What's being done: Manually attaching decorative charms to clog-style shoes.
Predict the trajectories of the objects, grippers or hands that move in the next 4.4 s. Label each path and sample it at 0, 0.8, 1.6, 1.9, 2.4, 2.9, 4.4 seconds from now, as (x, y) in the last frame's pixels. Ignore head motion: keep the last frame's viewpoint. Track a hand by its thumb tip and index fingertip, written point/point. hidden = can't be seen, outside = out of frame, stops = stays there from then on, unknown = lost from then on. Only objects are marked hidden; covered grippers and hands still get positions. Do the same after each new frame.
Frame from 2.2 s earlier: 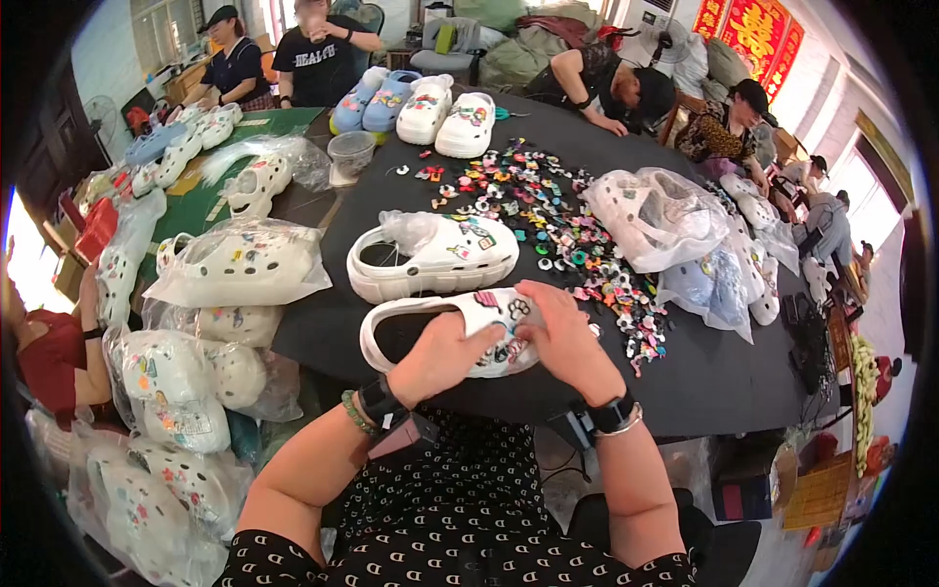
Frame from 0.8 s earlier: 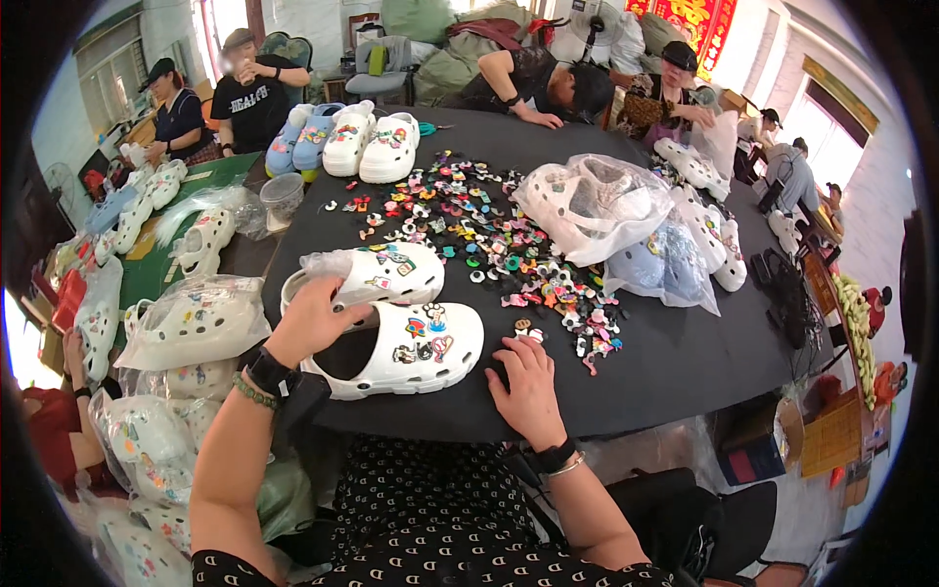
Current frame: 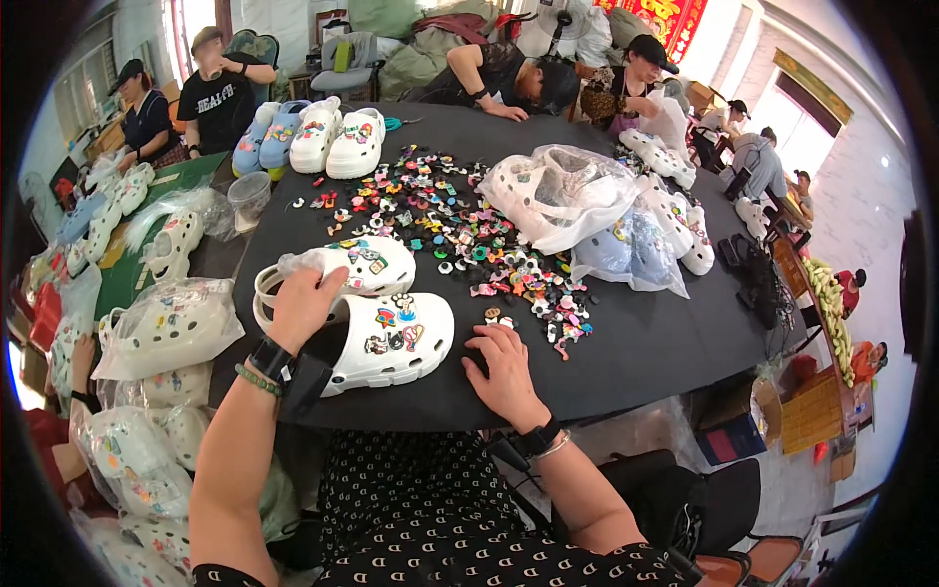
left hand: (346, 271)/(321, 295) (353, 282)/(330, 306) stops
right hand: (470, 362)/(474, 345) (537, 320)/(550, 305) (382, 280)/(391, 242) (383, 276)/(390, 247) (399, 242)/(404, 242) (436, 253)/(437, 237) (416, 230)/(416, 233)

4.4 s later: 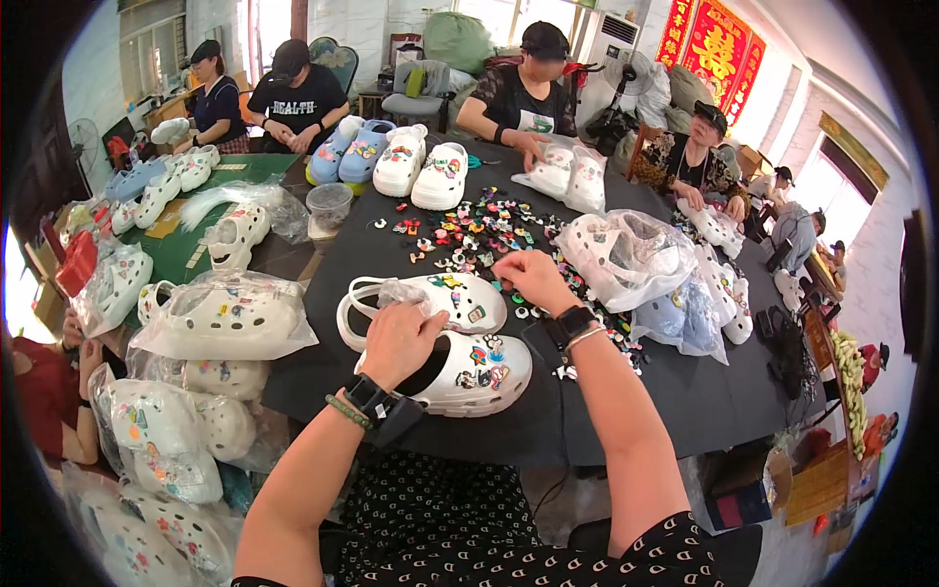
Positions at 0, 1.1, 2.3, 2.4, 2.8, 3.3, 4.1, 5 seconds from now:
white clog with cartoon charms: (458, 374) (458, 374) (458, 374) (458, 374) (458, 374) (453, 385) (238, 229) hidden
white clog with charms and plastic stuffing: (433, 304) (433, 304) (433, 304) (433, 304) (433, 304) (441, 300) (238, 189) hidden
left hand: (447, 318)/(419, 332) (448, 318)/(425, 329) (449, 320)/(424, 331) (451, 318)/(424, 331) (451, 311)/(427, 321) (419, 348)/(395, 316) (226, 211)/(209, 223) (179, 306)/(175, 314)
right hand: (502, 273)/(499, 275) (450, 277)/(444, 274) (454, 267)/(450, 265) (459, 258)/(455, 259) (543, 297)/(546, 298) (565, 388)/(564, 374) (570, 393)/(565, 383) (569, 383)/(566, 373)

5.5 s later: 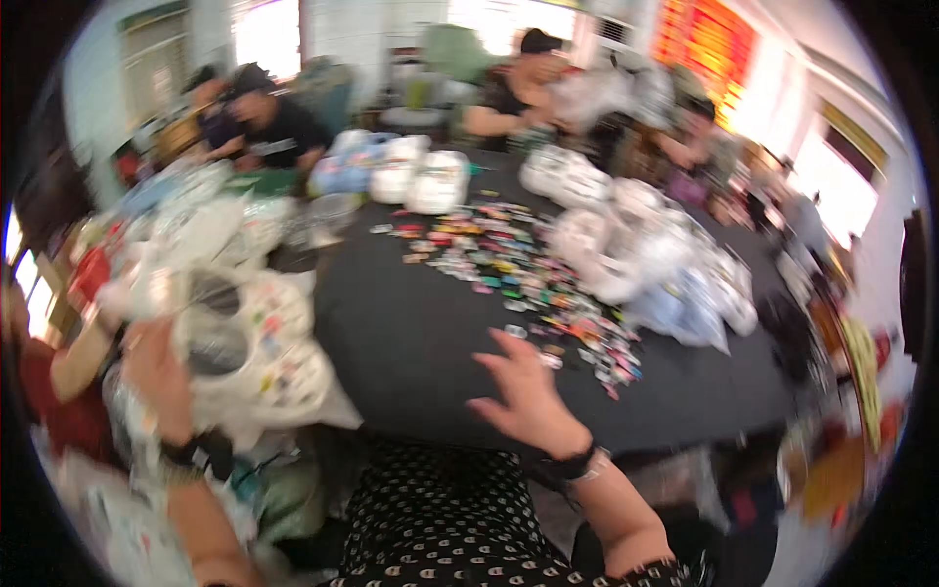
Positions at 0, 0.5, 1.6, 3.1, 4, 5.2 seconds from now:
bagged pair of white clogs: (246, 346) (541, 376) (684, 321) (733, 282) (745, 306) (745, 306)
bagged pair of white clogs: (160, 425) (160, 425) (160, 425) (235, 427) (237, 381) (732, 214)
left hand: (154, 342)/(156, 322) (226, 346)/(235, 326) (458, 388)/(466, 362) (232, 347)/(205, 339) (191, 308)/(189, 307) (257, 325)/(256, 293)
right hand: (481, 406)/(483, 357) (493, 446)/(562, 342) (752, 385)/(722, 362) (705, 308)/(707, 293) (542, 414)/(548, 330) (742, 253)/(729, 249)

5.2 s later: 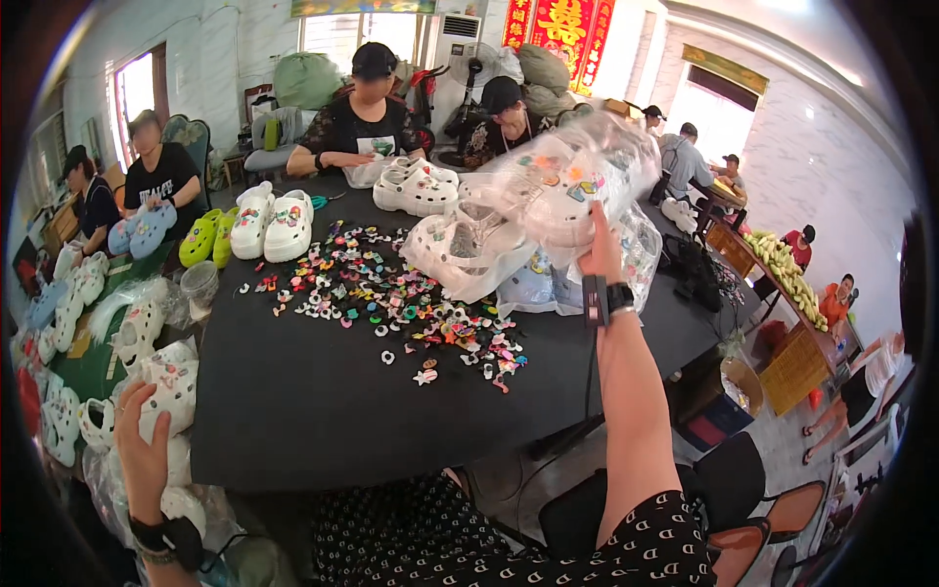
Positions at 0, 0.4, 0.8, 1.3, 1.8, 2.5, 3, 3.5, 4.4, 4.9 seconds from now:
bagged pair of white clogs: (169, 384) (169, 384) (169, 384) (149, 404) (111, 434) (284, 454) (552, 218) (603, 203) (655, 225) (655, 225)
left hand: (157, 420)/(147, 392) (125, 452)/(98, 436) (142, 444)/(115, 451) (142, 439)/(132, 430) (64, 434)/(46, 401) (161, 407)/(159, 375) (290, 429)/(262, 390) (311, 425)/(291, 400) stops
right hand: (599, 212)/(586, 211) (548, 292)/(547, 277) (522, 362)/(523, 345) (518, 364)/(515, 359) (433, 420)/(423, 392) (417, 499)/(363, 456) (631, 251)/(606, 238) (614, 264)/(639, 250) (592, 258)/(595, 263) (490, 406)/(486, 398)

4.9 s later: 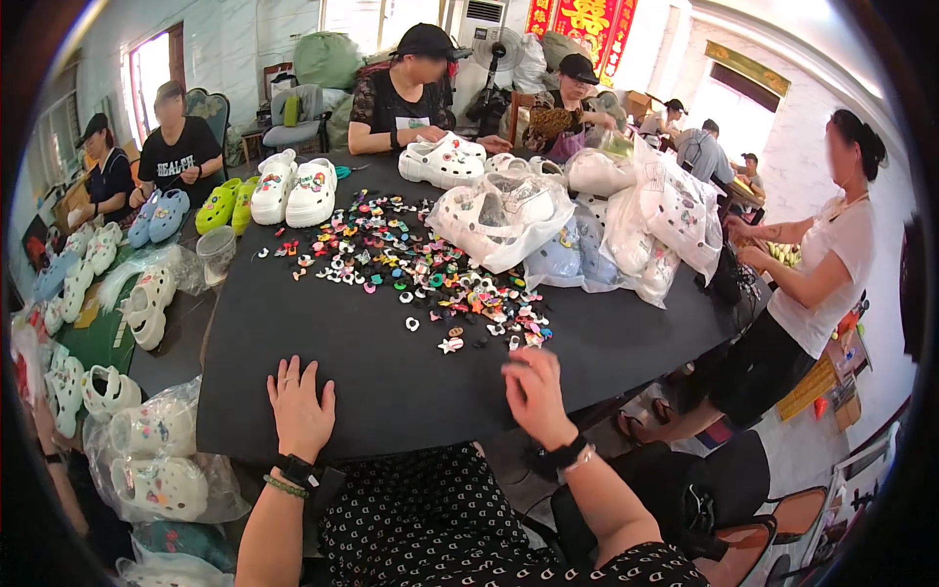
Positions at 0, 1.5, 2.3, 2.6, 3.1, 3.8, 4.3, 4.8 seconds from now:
left hand: (326, 386)/(310, 365) (323, 412)/(303, 381) (328, 433)/(309, 397) (335, 418)/(321, 382) (339, 400)/(325, 376) unknown
right hand: (514, 379)/(511, 370) (521, 514)/(525, 515) (468, 438)/(469, 435) (492, 458)/(493, 454) (542, 482)/(541, 469) (450, 369)/(446, 370) (441, 376)/(436, 371) (428, 384)/(424, 381)

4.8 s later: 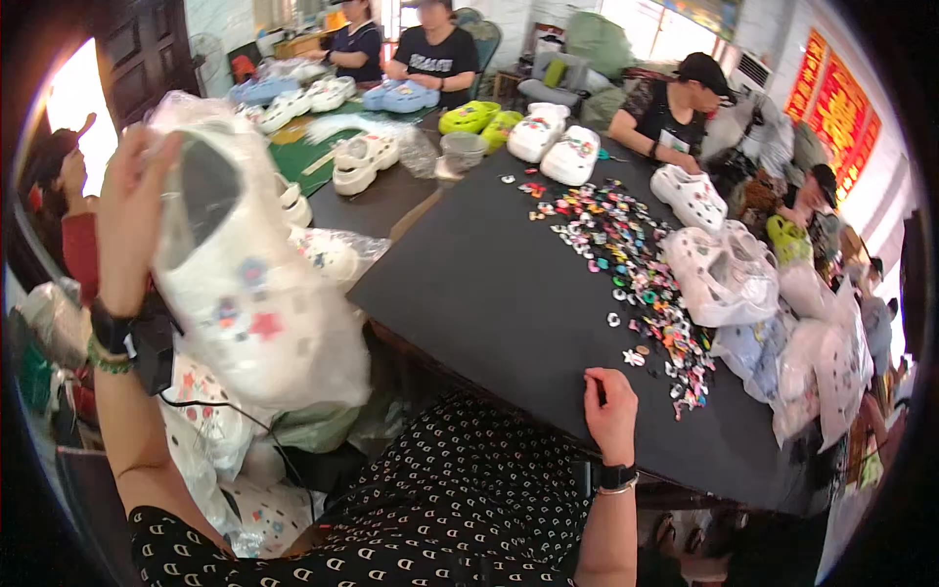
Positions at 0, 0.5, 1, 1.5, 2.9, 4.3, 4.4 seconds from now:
bagged pair of white clogs with flower charms: (246, 264) (506, 261) (525, 258) stops
left hand: (165, 145)/(167, 153) (430, 188)/(422, 190) (173, 279)/(154, 274) (153, 339)/(141, 346) (424, 266)/(421, 235) (388, 269)/(376, 240) (361, 278)/(348, 246)
right hand: (594, 379)/(594, 374) (592, 382)/(590, 374) (605, 380)/(603, 374) (595, 376)/(595, 370) (499, 566)/(499, 563) outside outside/(490, 585)

